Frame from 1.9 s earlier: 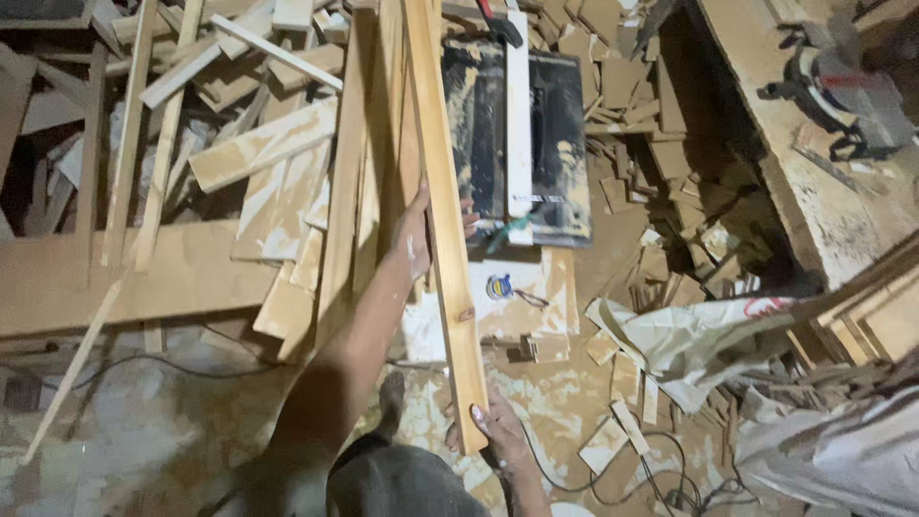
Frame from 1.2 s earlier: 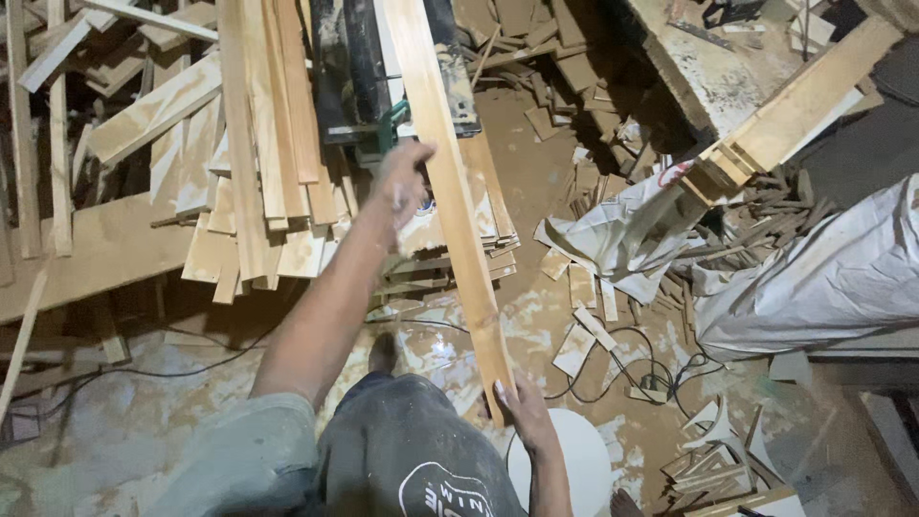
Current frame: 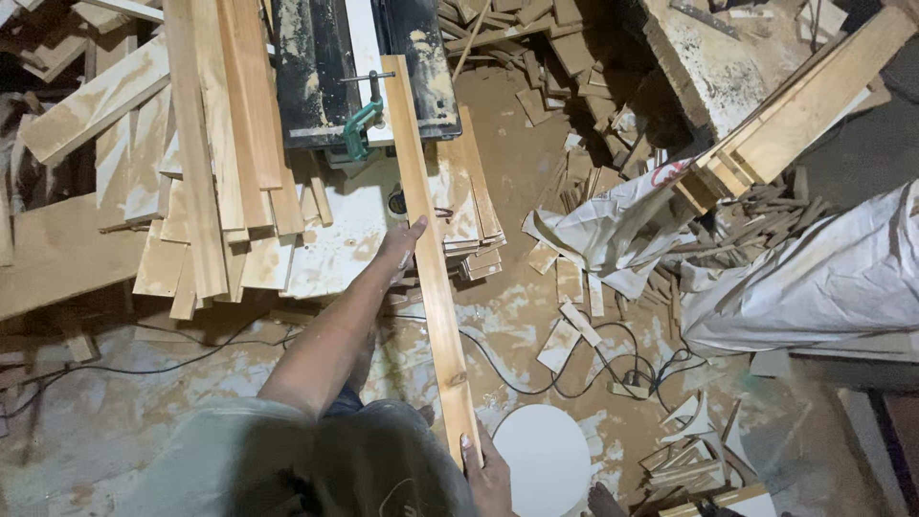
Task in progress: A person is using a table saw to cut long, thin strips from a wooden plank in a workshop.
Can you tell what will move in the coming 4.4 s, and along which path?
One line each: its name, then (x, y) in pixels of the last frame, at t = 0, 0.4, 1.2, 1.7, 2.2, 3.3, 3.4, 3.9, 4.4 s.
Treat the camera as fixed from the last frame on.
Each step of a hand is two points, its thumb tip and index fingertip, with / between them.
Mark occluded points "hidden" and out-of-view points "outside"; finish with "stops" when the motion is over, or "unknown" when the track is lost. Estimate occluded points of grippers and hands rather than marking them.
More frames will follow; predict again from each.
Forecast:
wooden plank with a dark knot: (428, 258) (427, 234) (423, 203) (418, 181) (413, 158) (403, 105) (401, 98) (397, 61) (395, 42)
left hand: (424, 215)/(422, 233) (422, 199)/(415, 220) (417, 160)/(419, 176) (412, 139)/(405, 163) (411, 139)/(412, 173) (412, 171)/(416, 195) (413, 169)/(417, 193) (416, 161)/(419, 187) (416, 161)/(414, 184)
right hand: (467, 436)/(472, 416) (462, 413)/(467, 395) (451, 359)/(452, 347) (446, 333)/(450, 320) (441, 303)/(443, 293) (428, 234)/(435, 231) (429, 232)/(436, 230) (435, 205)/(439, 204) (425, 177)/(430, 178)

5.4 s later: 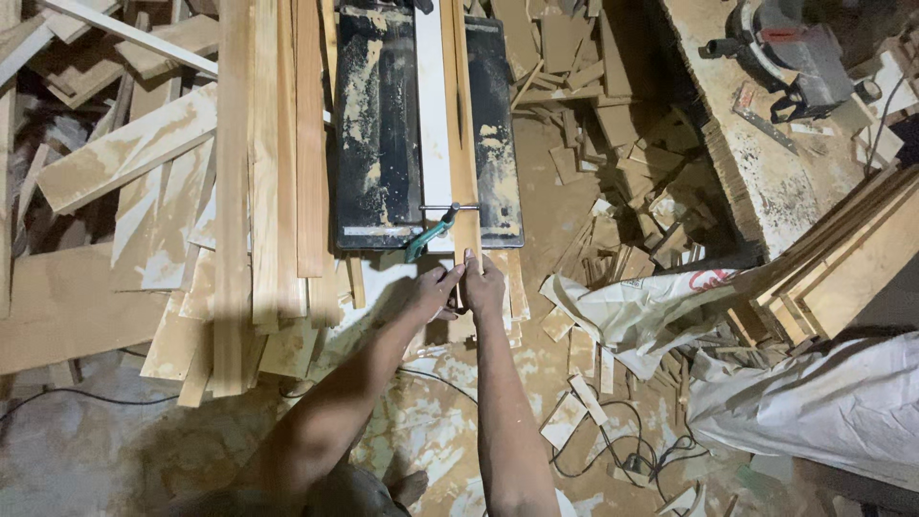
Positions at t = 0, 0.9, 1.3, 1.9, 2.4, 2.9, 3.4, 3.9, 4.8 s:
wooden plank with a dark knot: (461, 112) (468, 104) (573, 179) (698, 400) (715, 498) outside outside (666, 491) (512, 376)
left hand: (464, 267)/(458, 283) (461, 271)/(458, 285) (510, 348)/(494, 357) (753, 467)/(697, 455) outside outside/(720, 497) (633, 477)/outside (618, 480)/(678, 461) (509, 415)/(514, 370)
right hand: (468, 249)/(468, 253) (475, 256)/(470, 270) (534, 355)/(521, 356) outside outside outside outside outside outside

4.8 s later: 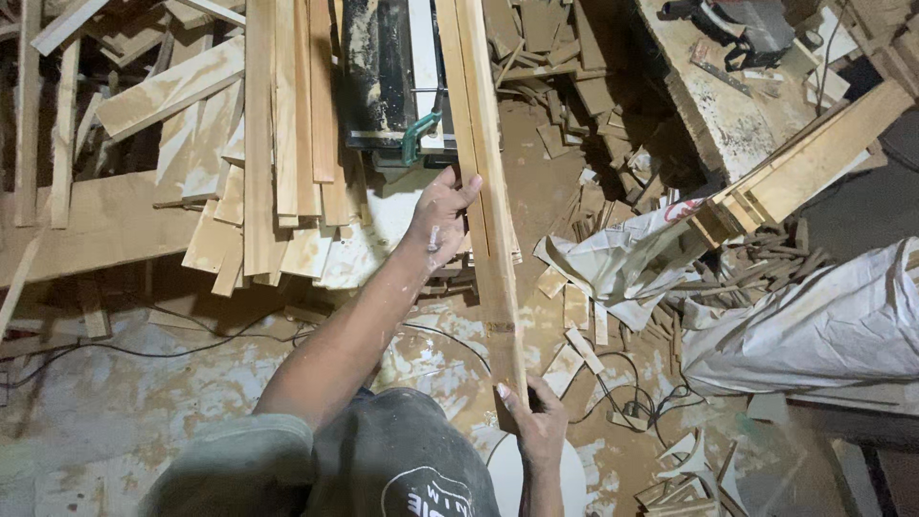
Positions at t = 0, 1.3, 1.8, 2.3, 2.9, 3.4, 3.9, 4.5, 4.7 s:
wooden plank with a dark knot: (481, 165) (501, 195) (358, 146) (384, 138) (388, 109) stops
pale narrow wooden plank: (284, 79) (284, 79) (284, 79) (284, 79) (293, 73) (300, 50) (403, 63) (539, 222) (511, 280)
left hand: (478, 180)/(482, 160) (501, 213)/(493, 199) (362, 167)/(358, 161) (372, 143)/(371, 149) (307, 135)/(287, 119) (305, 103)/(302, 95) (391, 155)/(410, 134) (550, 208)/(565, 234) (518, 259)/(517, 271)
right hand: (502, 390)/(509, 377) (504, 413)/(505, 396) (436, 375)/(438, 354) (394, 292)/(395, 286) (417, 262)/(423, 260) (441, 258)/(449, 254) (398, 262)/(438, 215) (515, 440)/(495, 440) (518, 469)/(504, 474)

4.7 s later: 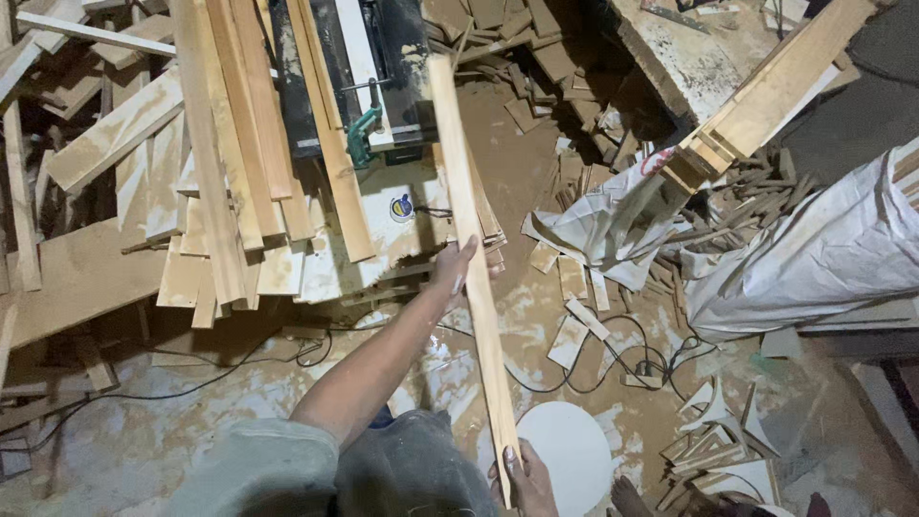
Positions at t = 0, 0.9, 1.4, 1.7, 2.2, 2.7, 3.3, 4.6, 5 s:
pale narrow wooden plank: (471, 258) (426, 229) (418, 198) (411, 180) (407, 162) (401, 145) (396, 125) (383, 81) (377, 66)
left hand: (476, 236)/(480, 249) (425, 201)/(425, 204) (420, 179)/(425, 192) (416, 165)/(424, 181) (411, 149)/(423, 171) (404, 132)/(414, 159) (405, 139)/(414, 166) (409, 151)/(413, 181) (408, 150)/(411, 178)
right hand: (507, 444)/(497, 451) (465, 369)/(461, 387) (459, 342)/(456, 359) (454, 325)/(451, 342) (449, 301)/(443, 318) (442, 280)/(437, 297) (435, 253)/(433, 271) (425, 213)/(422, 229) (422, 199)/(419, 213)

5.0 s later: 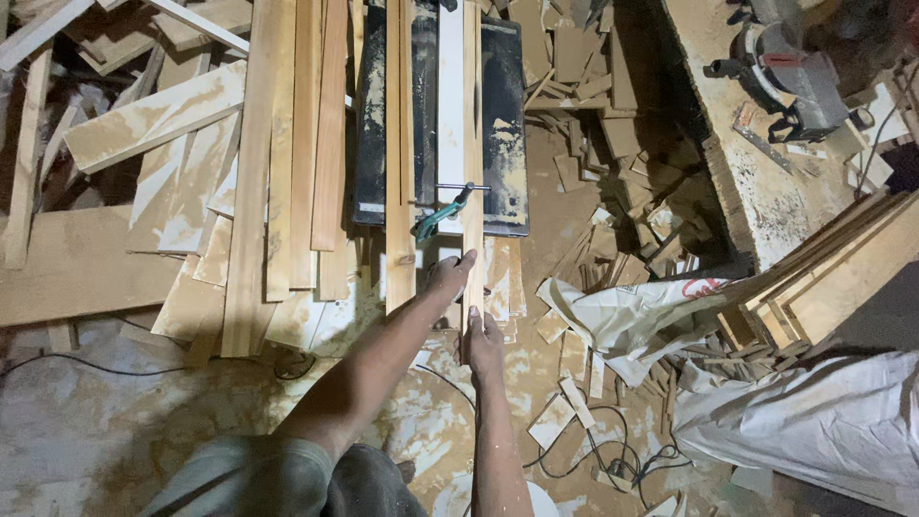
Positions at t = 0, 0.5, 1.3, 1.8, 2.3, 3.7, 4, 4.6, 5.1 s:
wooden plank with a dark knot: (399, 169) (399, 169) (399, 169) (399, 169) (399, 169) (398, 174) (398, 170) (391, 189) (386, 192)
pale narrow wooden plank: (472, 161) (473, 142) (474, 135) (477, 129) (476, 123) (521, 112) (552, 136) (398, 156) (390, 159)
left hand: (475, 251)/(466, 273) (470, 269)/(448, 269) (456, 320)/(438, 298) (461, 320)/(442, 294) (455, 320)/(436, 296) (408, 306)/(385, 283) (396, 302)/(376, 293) (389, 313)/(391, 308) (393, 315)/(395, 305)
right hand: (475, 309)/(466, 318) (471, 287)/(463, 297) (478, 263)/(472, 273) (477, 249)/(468, 259) (477, 235)/(468, 250) (497, 268)/(487, 288) (518, 321)/(503, 341) (404, 336)/(391, 353) (391, 301)/(384, 323)

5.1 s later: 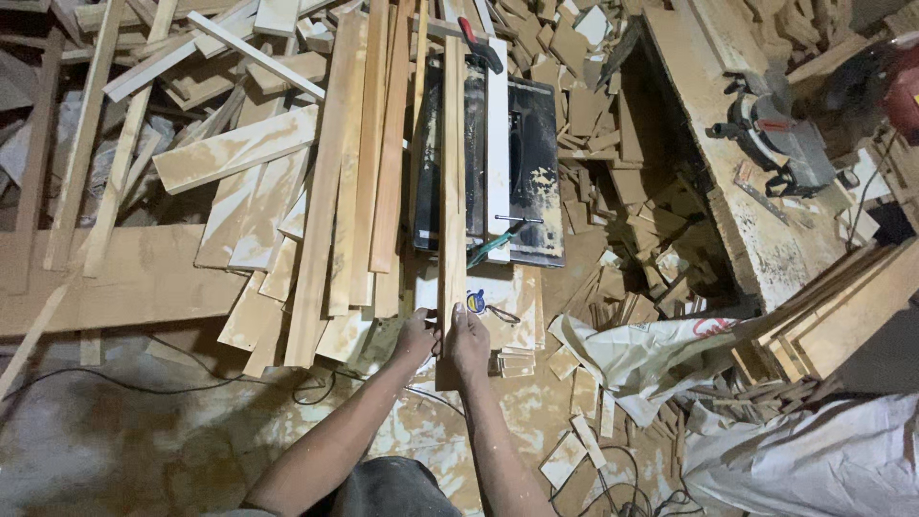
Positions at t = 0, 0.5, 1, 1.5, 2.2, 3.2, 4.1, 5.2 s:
orange-tan wooden plank: (369, 158) (369, 158) (368, 172) (362, 171) (397, 197) (569, 315) (534, 433) (529, 369)
left hand: (442, 323)/(443, 316) (433, 303)/(435, 305) (380, 310)/(371, 287) (366, 295)/(355, 280) (399, 354)/(398, 346) (586, 389)/(563, 370) (529, 397)/(523, 405) (525, 337)/(507, 354)
right hand: (456, 304)/(447, 324) (449, 327)/(479, 295) (438, 325)/(475, 301) (450, 336)/(488, 309) (397, 355)/(401, 324) outside/(559, 512) outside outside

